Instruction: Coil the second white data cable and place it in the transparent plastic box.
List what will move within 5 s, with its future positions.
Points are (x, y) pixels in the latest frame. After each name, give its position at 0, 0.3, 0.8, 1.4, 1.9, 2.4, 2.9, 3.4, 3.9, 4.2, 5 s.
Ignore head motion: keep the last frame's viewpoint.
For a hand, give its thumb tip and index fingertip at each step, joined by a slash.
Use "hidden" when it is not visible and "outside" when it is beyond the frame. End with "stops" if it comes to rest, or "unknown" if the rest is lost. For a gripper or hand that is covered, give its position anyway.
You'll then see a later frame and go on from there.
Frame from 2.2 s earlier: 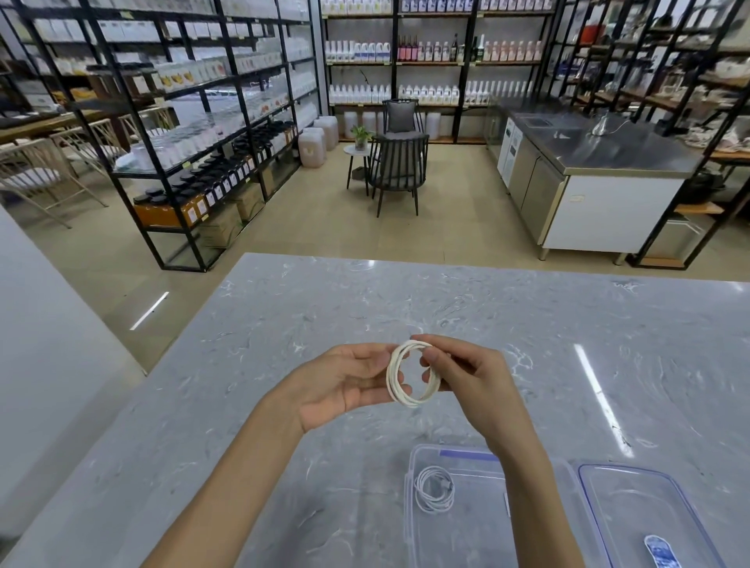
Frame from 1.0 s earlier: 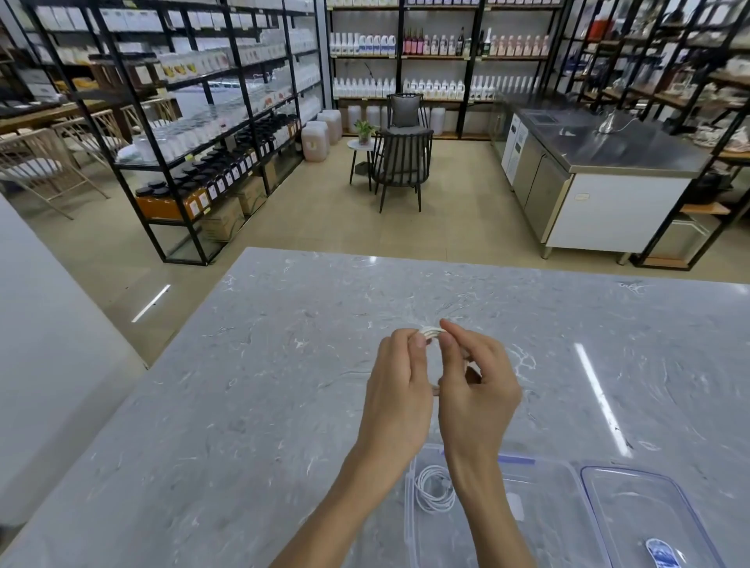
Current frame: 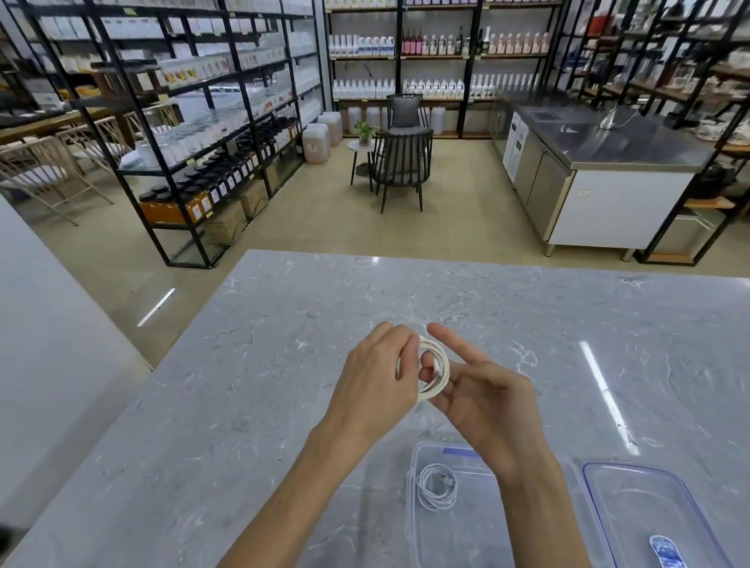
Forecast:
coiled off-white data cable: (427, 368) (425, 356) (443, 357) (437, 352) (437, 362) (437, 432) (467, 492) (489, 499) (477, 497) (473, 493) (473, 491)
left hand: (410, 337)/(413, 358) (400, 326)/(409, 349) (421, 334)/(421, 365) (420, 331)/(428, 356) (398, 355)/(405, 349) (423, 419)/(429, 407) (450, 477)/(450, 463) (423, 471)/(415, 432) (422, 474)/(413, 433) (420, 473)/(414, 430) (425, 478)/(419, 434)
right hand: (447, 365)/(427, 329) (419, 365)/(420, 319) (459, 334)/(456, 322) (461, 344)/(443, 324) (453, 361)/(446, 342) (461, 421)/(453, 404) (488, 482)/(480, 467) (501, 491)/(499, 485) (496, 499)/(503, 487) (486, 508)/(491, 488) (510, 512)/(514, 488)

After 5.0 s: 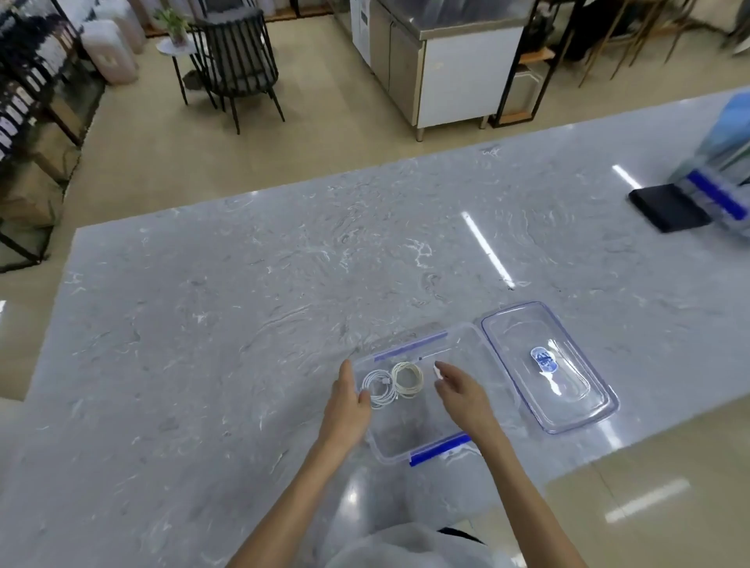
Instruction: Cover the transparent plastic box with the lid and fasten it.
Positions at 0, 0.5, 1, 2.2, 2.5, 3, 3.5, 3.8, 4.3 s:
transparent lid with blue rim and label: (546, 363) (546, 363) (552, 360) (573, 313) (553, 283) (428, 367) (434, 389) stops
left hand: (366, 389)/(349, 355) (387, 380)/(363, 341) (507, 320)/(500, 314) (513, 295)/(499, 289) (494, 282)/(480, 278) (362, 393)/(354, 400) (369, 421)/(362, 420) (371, 412)/(359, 409) (371, 412)/(353, 406)
right hand: (438, 382)/(437, 363) (506, 394)/(524, 373) (602, 419)/(600, 407) (637, 353)/(633, 335) (603, 299)/(599, 282) (494, 354)/(480, 329) (500, 376)/(497, 345) (498, 369)/(496, 339) (497, 369)/(495, 342)

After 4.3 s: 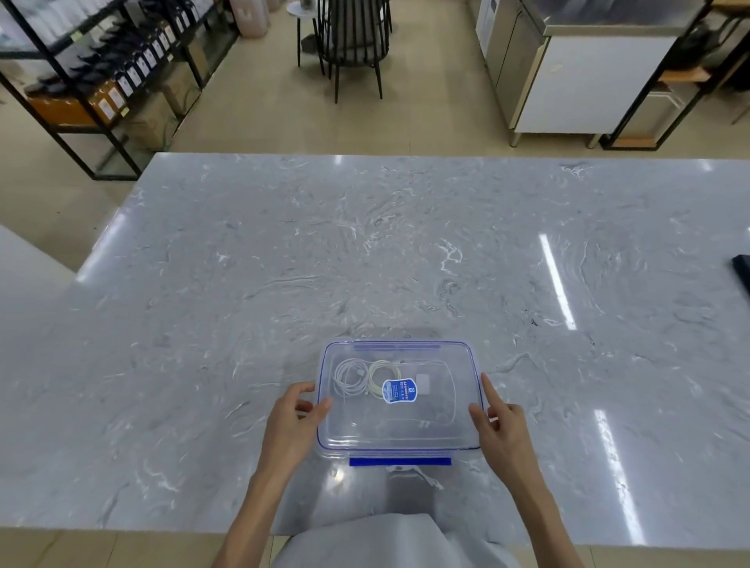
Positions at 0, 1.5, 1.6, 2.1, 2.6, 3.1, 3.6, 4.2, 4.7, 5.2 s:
coiled off-white data cable: (383, 378) (383, 378) (383, 378) (383, 378) (383, 378) (383, 378) (383, 378) (383, 378) (387, 265) (386, 254)
transparent plastic box with blue latches: (400, 403) (400, 403) (400, 403) (400, 403) (400, 403) (400, 403) (400, 403) (400, 403) (401, 270) (398, 255)
transparent lid with blue rim and label: (400, 394) (401, 393) (401, 394) (399, 393) (399, 393) (399, 393) (399, 393) (399, 393) (401, 261) (398, 245)
left hand: (328, 396)/(315, 384) (398, 358)/(401, 332) (399, 358)/(404, 334) (382, 373)/(384, 348) (373, 480)/(372, 412) (379, 465)/(376, 416) (348, 434)/(311, 393) (393, 435)/(378, 394) (387, 330)/(381, 284) (382, 296)/(374, 250)
right hand: (475, 401)/(485, 372) (360, 419)/(382, 363) (359, 419)/(383, 363) (411, 405)/(409, 373) (418, 465)/(429, 418) (427, 457)/(428, 422) (464, 444)/(477, 403) (424, 436)/(430, 393) (410, 318)/(423, 286) (412, 283)/(426, 248)

